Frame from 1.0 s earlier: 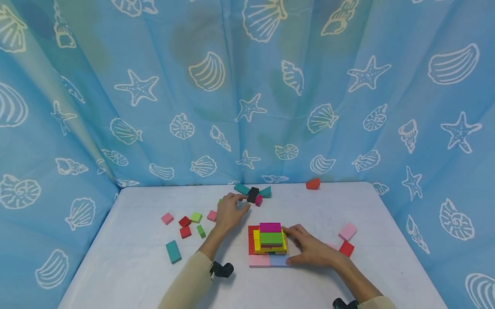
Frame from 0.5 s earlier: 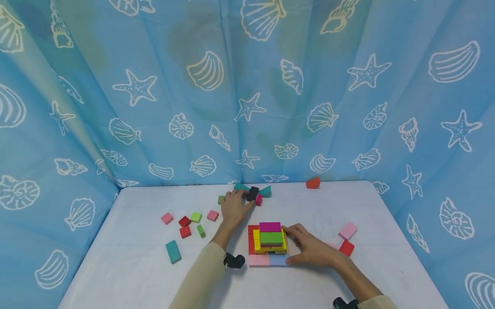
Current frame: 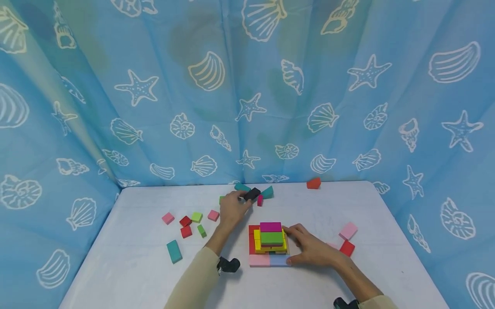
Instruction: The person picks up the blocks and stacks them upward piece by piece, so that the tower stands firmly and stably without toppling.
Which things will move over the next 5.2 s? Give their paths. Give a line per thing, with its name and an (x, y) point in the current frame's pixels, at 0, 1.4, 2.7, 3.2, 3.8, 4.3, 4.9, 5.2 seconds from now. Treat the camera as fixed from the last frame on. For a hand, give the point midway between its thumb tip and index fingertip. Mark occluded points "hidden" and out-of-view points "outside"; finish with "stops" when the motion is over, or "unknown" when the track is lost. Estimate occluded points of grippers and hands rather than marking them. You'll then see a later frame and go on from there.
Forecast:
black rectangular block: (251, 195) (271, 225) stops
teal rectangular block: (242, 187) (242, 187) (242, 187) (244, 189) (244, 193) (250, 197) (271, 238) (272, 237)
left hand: (253, 195) (269, 222) (248, 195) (246, 189) (244, 192) (252, 198) (270, 236) (271, 236)

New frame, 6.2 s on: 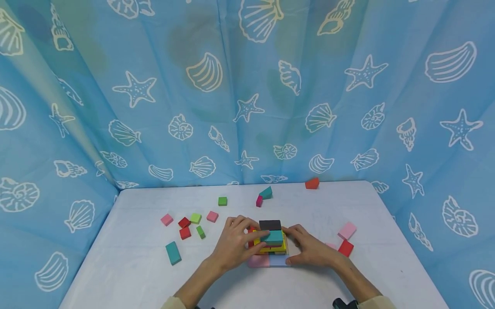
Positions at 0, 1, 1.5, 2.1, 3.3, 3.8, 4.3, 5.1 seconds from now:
teal rectangular block: (173, 252) (173, 253) (176, 252) (236, 219) (271, 224) stops
left hand: (270, 236) (182, 243) (184, 246) (239, 220) (272, 221) (256, 226) (255, 241) (255, 240)
right hand: (284, 240) (284, 241) (285, 241) (285, 240) (285, 241) (285, 241) (284, 240) (326, 243)

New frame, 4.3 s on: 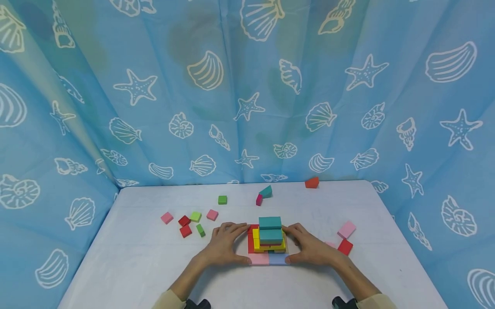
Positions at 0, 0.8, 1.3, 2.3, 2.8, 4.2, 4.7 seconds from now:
red rectangular block: (346, 247) (343, 248) (345, 251) (292, 228) (277, 234) (271, 233) (271, 233)
right hand: (284, 239) (325, 242) (339, 248) (294, 228) (282, 233) (281, 227) (285, 240)

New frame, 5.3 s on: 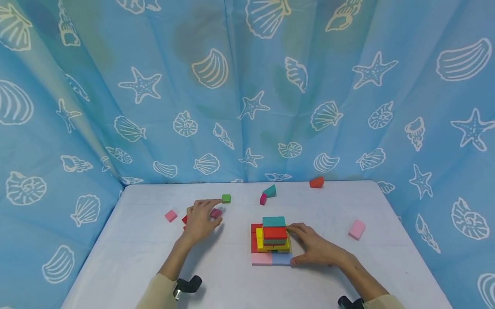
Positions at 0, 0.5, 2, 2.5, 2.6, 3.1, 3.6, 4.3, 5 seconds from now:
small pink square block: (216, 214) (220, 211) (268, 219) stops
small magenta square block: (263, 199) (263, 199) (263, 199) (263, 199) (263, 199) (263, 199) (263, 199) (257, 195) (280, 216)
left hand: (229, 209) (227, 209) (272, 217) (272, 216) (270, 213) (263, 201) (268, 197) (263, 194) (281, 212)

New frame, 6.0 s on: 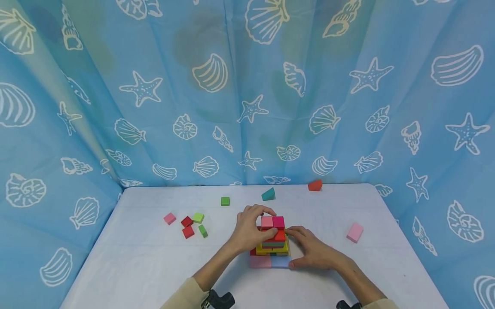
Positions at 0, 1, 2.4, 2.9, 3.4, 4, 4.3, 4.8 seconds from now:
small green square block: (203, 231) (202, 228) (264, 234) stops
left hand: (278, 219) (213, 225) (269, 231) (272, 232) (273, 230) (232, 198) (232, 199) (238, 195)

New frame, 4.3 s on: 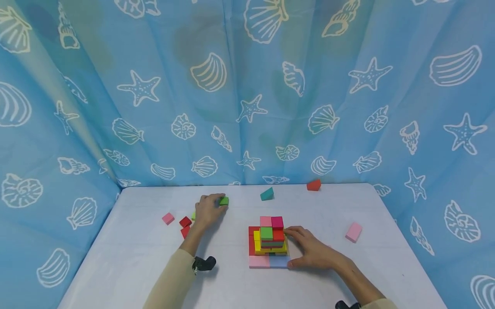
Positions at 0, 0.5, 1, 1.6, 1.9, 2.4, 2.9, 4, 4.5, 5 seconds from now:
small green square block: (224, 202) (230, 197) (268, 224) (280, 235) (280, 236) (280, 236) (279, 234) stops
small lime square block: (193, 216) (193, 216) (193, 216) (193, 216) (193, 216) (193, 216) (193, 216) (193, 216) (198, 218) (233, 211)
left hand: (230, 199) (237, 195) (275, 221) (286, 234) (286, 234) (285, 235) (284, 233) (209, 210) (206, 214) (240, 208)

